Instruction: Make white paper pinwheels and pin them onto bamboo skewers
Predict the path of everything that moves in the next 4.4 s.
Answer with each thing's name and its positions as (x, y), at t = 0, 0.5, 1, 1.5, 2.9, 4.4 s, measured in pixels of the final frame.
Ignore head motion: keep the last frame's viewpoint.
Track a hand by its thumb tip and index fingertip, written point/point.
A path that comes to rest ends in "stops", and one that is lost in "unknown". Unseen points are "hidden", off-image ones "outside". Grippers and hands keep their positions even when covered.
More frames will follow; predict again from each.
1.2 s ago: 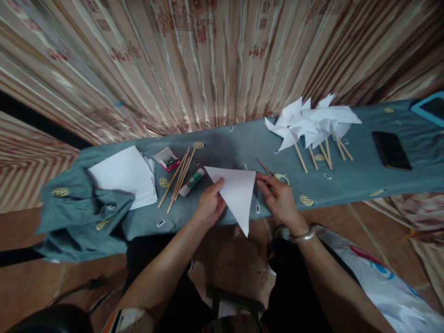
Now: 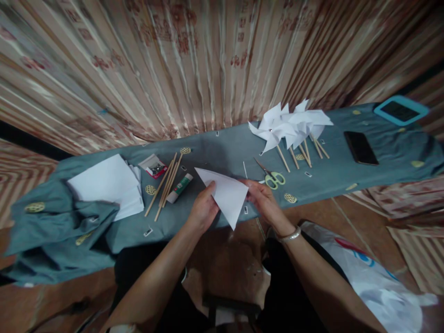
white paper square: (228, 193) (231, 193) (243, 184) (239, 190) (228, 195) (227, 192)
left hand: (216, 180)/(222, 182) (212, 176)/(223, 179) (245, 222)/(245, 189) (234, 211)/(247, 202) (219, 215)/(225, 210) (216, 209)/(222, 205)
right hand: (247, 183)/(235, 187) (241, 189)/(236, 193) (251, 184)/(246, 185) (246, 188)/(251, 169) (247, 209)/(238, 205) (244, 202)/(238, 198)

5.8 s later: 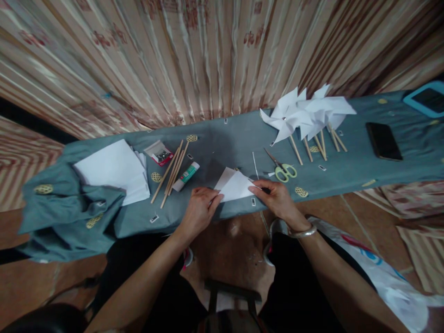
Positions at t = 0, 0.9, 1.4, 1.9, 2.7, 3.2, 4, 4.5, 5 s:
left hand: (221, 196)/(220, 203) (218, 191)/(219, 183) (234, 201)/(239, 186) (238, 204)/(239, 186) (238, 205)/(239, 186) unknown
right hand: (250, 188)/(248, 189) (246, 180)/(246, 178) (245, 179)/(244, 179) (245, 178)/(244, 178) (245, 178)/(244, 178) (244, 178)/(243, 178) (244, 178)/(244, 177) (242, 181)/(246, 170) (240, 189)/(246, 170)

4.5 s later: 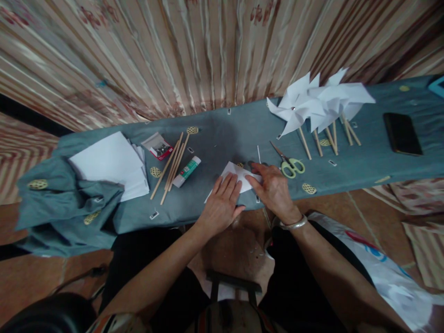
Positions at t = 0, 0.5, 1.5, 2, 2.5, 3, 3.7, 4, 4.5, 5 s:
left hand: (244, 207)/(241, 184) (245, 209)/(241, 184) (244, 208)/(241, 183) (240, 210)/(242, 185) (210, 221)/(217, 201) (201, 228)/(207, 208) (233, 216)/(230, 188) stops
right hand: (246, 176)/(250, 165) (244, 185)/(250, 165) (267, 180)/(271, 160) (251, 197)/(241, 188) (252, 199)/(242, 189) (251, 198)/(242, 190) (235, 195)/(230, 179) (218, 199)/(221, 174) (221, 194)/(225, 170) (221, 217)/(227, 185)

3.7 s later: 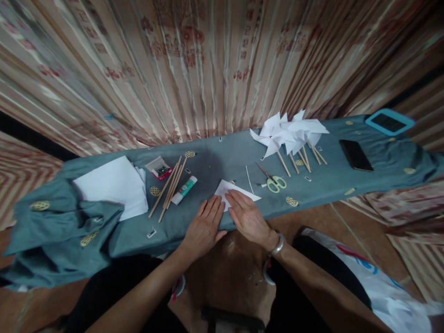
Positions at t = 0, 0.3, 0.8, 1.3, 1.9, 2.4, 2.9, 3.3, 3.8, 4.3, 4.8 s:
right hand: (230, 210)/(225, 196) (214, 214)/(216, 191) (217, 209)/(220, 187) (218, 232)/(222, 201) (229, 233)/(232, 203) (252, 206)/(247, 210) (243, 205)/(241, 213) (233, 206)/(227, 200) (219, 214)/(220, 193) (218, 208)/(219, 188) (217, 207)/(218, 187)

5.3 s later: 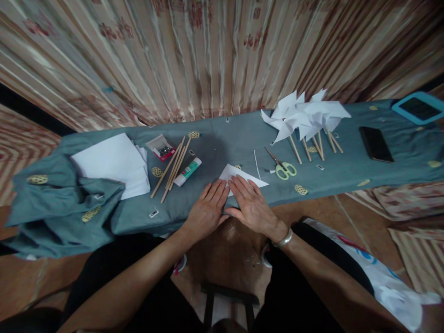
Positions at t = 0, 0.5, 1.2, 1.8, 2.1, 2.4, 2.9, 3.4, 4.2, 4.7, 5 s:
white paper square: (236, 179) (236, 181) (234, 182) (233, 184) (233, 182) (232, 168) (232, 168) (228, 166) (225, 155) (210, 142) (214, 147)
green-handled scissors: (280, 166) (280, 166) (280, 166) (280, 166) (280, 166) (280, 166) (280, 166) (281, 163) (272, 161) (265, 178) (255, 188)
left hand: (232, 215)/(229, 188) (223, 215)/(225, 191) (215, 212)/(213, 187) (219, 199)/(221, 177) (221, 193)/(213, 170) (213, 176)/(209, 165) (228, 185)/(225, 183) (218, 174)/(214, 169) (214, 161)/(210, 157) (201, 154)/(199, 150) (203, 158)/(201, 154)
right hand: (225, 209)/(228, 182) (244, 210)/(249, 182) (255, 197)/(263, 171) (240, 180)/(240, 163) (244, 177)/(239, 172) (250, 178)/(248, 175) (253, 181)/(251, 178) (279, 167)/(275, 159) (275, 161)/(276, 159) (265, 184)/(250, 175) (256, 198)/(243, 185)

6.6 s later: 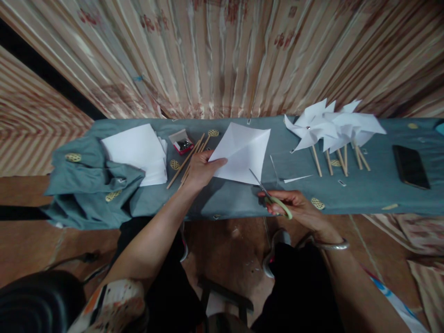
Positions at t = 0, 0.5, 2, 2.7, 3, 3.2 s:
white paper square: (241, 154) (246, 159) (251, 163) stops
left hand: (227, 161)/(226, 159) (232, 165)/(230, 164) (238, 171)/(235, 169) stops
right hand: (268, 209)/(258, 197) (269, 209)/(259, 197) (269, 209)/(264, 206) (267, 208)/(261, 202) stops

